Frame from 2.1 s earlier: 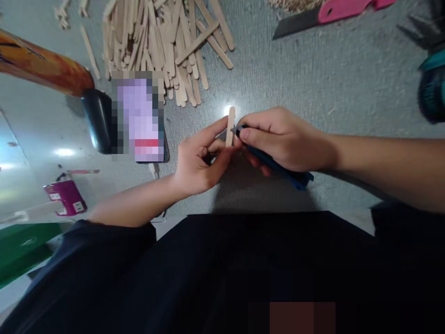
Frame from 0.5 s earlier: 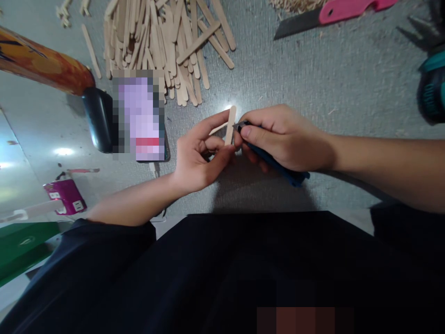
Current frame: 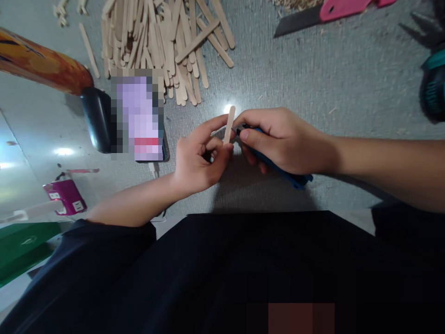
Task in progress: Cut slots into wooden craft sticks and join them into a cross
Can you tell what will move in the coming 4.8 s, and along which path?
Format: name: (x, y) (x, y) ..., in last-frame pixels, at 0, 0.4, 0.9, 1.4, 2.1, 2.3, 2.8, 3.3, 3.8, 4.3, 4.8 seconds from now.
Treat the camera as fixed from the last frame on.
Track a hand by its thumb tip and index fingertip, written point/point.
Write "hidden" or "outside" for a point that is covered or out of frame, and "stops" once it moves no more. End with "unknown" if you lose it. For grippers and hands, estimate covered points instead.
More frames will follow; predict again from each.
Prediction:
blue utility knife: (273, 162) (274, 163) (276, 164) (278, 173) (283, 173) (284, 172) (297, 156) (255, 137) (250, 139) (289, 126) (289, 126)
wooden craft stick: (229, 131) (229, 131) (232, 134) (232, 136) (233, 136) (234, 137) (230, 130) (233, 139) stops
left hand: (234, 148)/(234, 119) (232, 148)/(228, 118) (232, 151)/(233, 120) (229, 154)/(235, 121) (232, 152)/(239, 122) (232, 151)/(240, 123) (236, 138)/(232, 139) (225, 144)/(222, 151) (226, 143)/(218, 156) (226, 146)/(223, 154) (227, 147)/(224, 155)
right hand: (230, 137)/(233, 147) (228, 138)/(235, 149) (231, 141)/(247, 152) (237, 141)/(248, 153) (234, 144)/(249, 152) (240, 142)/(248, 151) (247, 139)/(250, 147) (246, 140)/(253, 134) (243, 150)/(258, 141) (241, 149)/(258, 147) (241, 148)/(253, 148)

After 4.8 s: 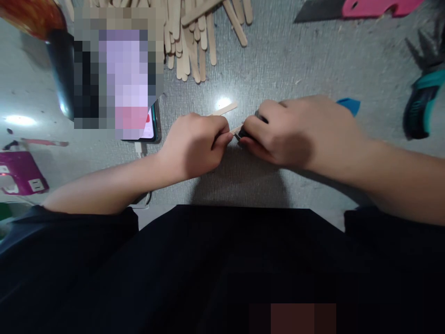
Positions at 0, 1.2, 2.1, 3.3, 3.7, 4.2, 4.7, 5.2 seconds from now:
blue utility knife: (293, 122) (295, 122) (287, 128) (286, 128) (291, 120) (296, 118) stops
wooden craft stick: (234, 132) (235, 129) (231, 124) (231, 121) (232, 120) (232, 117) (235, 121) (235, 123)
slotted wooden craft stick: (216, 114) (216, 114) (216, 114) (216, 114) (219, 112) (215, 112) (210, 112) (206, 112)
left hand: (226, 137)/(221, 145) (224, 138)/(220, 140) (221, 135)/(217, 134) (225, 129)/(220, 135) (225, 125)/(218, 132) (224, 120)/(217, 129) (227, 123)/(219, 132) (227, 128)/(217, 135)
right hand: (242, 139)/(252, 141) (239, 139)/(256, 122) (233, 131)/(248, 120) (232, 128)/(246, 115) (237, 128)/(248, 115) (243, 130)/(250, 120) (245, 130)/(251, 119) (244, 132)/(254, 124)

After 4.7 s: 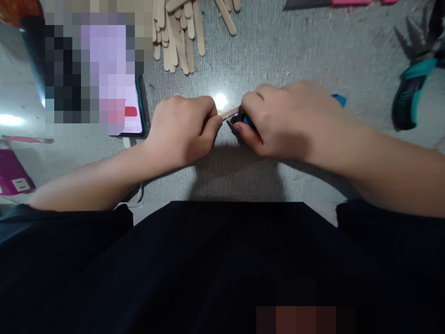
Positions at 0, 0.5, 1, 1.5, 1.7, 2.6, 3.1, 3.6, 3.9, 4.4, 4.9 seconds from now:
blue utility knife: (285, 111) (286, 111) (286, 111) (286, 112) (287, 113) (286, 114) (285, 111) (281, 113) (277, 117) (290, 107) (260, 138)
wooden craft stick: (226, 115) (226, 117) (225, 118) (226, 118) (226, 119) (226, 116) (227, 118) (224, 120) (226, 119) (223, 112) (221, 100)
left hand: (218, 117)/(211, 126) (218, 123)/(208, 129) (219, 125)/(210, 126) (218, 125)/(213, 127) (222, 126)/(212, 128) (222, 123)/(214, 126) (219, 126)/(213, 131) (217, 124)/(213, 131) (221, 126)/(215, 132) (214, 111)/(211, 126) (217, 107)/(212, 114)
right hand: (236, 124)/(243, 113) (235, 126)/(246, 118) (236, 125)/(246, 120) (235, 127)/(243, 120) (236, 128)/(246, 121) (230, 125)/(243, 121) (233, 126)/(240, 121) (237, 127)/(248, 126) (238, 125)/(246, 124) (242, 83)/(252, 110) (229, 85)/(231, 123)

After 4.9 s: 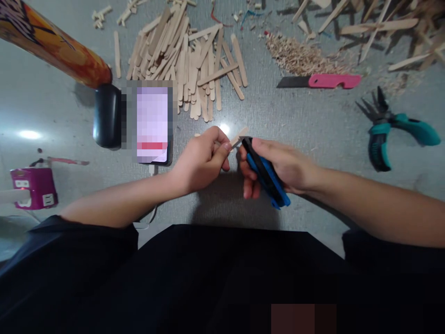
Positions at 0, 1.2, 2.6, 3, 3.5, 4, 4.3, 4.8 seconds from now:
blue utility knife: (266, 173) (271, 183) (266, 183) (265, 176) (293, 172) (284, 183) stops
wooden craft stick: (234, 141) (235, 146) (246, 154) (241, 148) (236, 165) (237, 167) stops
left hand: (230, 145)/(226, 150) (228, 149)/(223, 154) (227, 166)/(233, 166) (239, 153)/(233, 155) (226, 162)/(229, 160) (224, 181)/(228, 184) (224, 181)/(226, 186) (218, 185)/(231, 179)
right hand: (242, 135)/(242, 159) (236, 145)/(238, 161) (245, 159)/(244, 175) (246, 147)/(243, 164) (260, 152)/(276, 165) (250, 169)/(261, 178) (246, 168)/(257, 178) (249, 169)/(257, 176)

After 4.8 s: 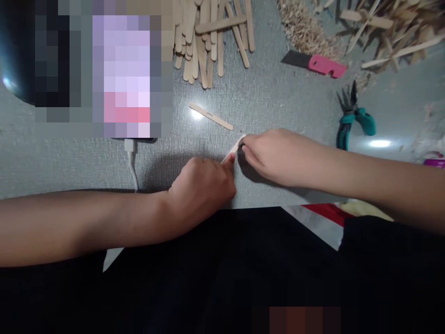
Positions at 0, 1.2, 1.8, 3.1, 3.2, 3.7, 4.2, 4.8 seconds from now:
blue utility knife: (277, 164) (303, 165) (283, 165) hidden hidden (273, 153) (285, 151) (266, 169)
wooden craft stick: (234, 149) (233, 150) (234, 151) (234, 146) (244, 134) (242, 127) (235, 129) (236, 124)
left hand: (215, 167)/(224, 161) (200, 165)/(217, 171) (202, 166)/(219, 167) (227, 168)/(213, 181) (231, 154)/(223, 156) (237, 142)/(225, 162) (231, 139)/(216, 159) (241, 136)/(229, 148)
right hand: (245, 150)/(250, 158) (243, 150)/(260, 161) (243, 151)/(248, 163) (248, 163)/(247, 172) (252, 155)/(253, 161) (248, 141)/(246, 139) (255, 138)/(259, 154) (238, 135)/(240, 143)

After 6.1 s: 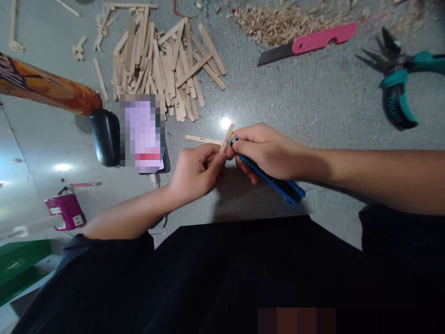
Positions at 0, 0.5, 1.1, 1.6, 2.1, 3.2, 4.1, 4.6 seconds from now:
blue utility knife: (268, 177) (266, 177) (269, 178) (258, 172) (258, 166) (260, 154) (272, 117) (270, 122)
left hand: (231, 152)/(228, 163) (232, 151)/(229, 163) (231, 156)/(227, 167) (229, 145)/(223, 167) (230, 144)/(222, 156) (233, 153)/(223, 166) (219, 147)/(225, 155) (221, 149)/(221, 156)
right hand: (231, 150)/(233, 159) (232, 148)/(232, 157) (233, 148)/(236, 162) (230, 143)/(233, 155) (226, 149)/(235, 161) (221, 146)/(235, 150) (242, 105)/(250, 121) (241, 122)/(238, 114)

